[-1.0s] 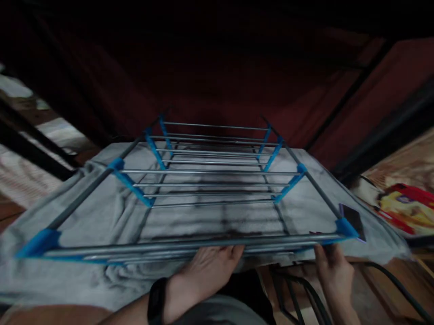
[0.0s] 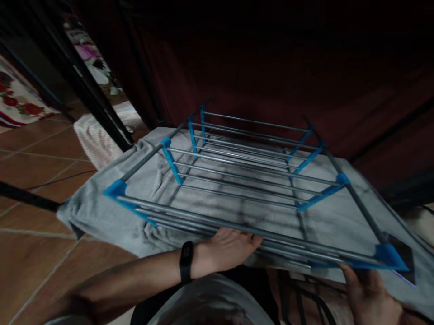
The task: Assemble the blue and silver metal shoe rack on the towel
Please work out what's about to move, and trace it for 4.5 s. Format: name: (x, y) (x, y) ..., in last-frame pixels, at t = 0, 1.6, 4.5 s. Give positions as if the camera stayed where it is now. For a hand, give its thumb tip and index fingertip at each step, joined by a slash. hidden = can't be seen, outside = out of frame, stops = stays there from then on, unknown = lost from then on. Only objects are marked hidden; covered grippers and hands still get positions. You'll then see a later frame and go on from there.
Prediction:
blue and silver metal shoe rack: (243, 181) (235, 170) (244, 174)
left hand: (249, 245)/(256, 245) (113, 217)/(118, 219) (185, 187)/(186, 186)
right hand: (342, 268)/(351, 270) (260, 202)/(252, 201) (203, 193)/(203, 189)

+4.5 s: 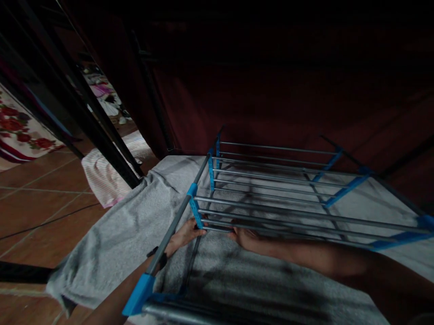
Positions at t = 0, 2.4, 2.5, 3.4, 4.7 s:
blue and silver metal shoe rack: (275, 208) hidden hidden (262, 201) (262, 207)

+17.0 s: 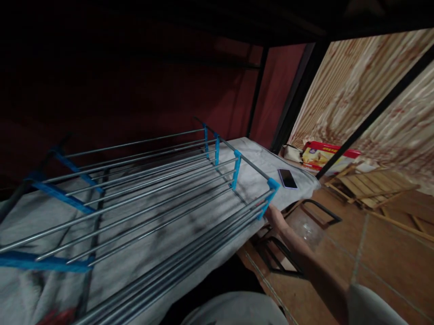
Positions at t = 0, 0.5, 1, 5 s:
blue and silver metal shoe rack: hidden hidden (162, 200) (131, 233)

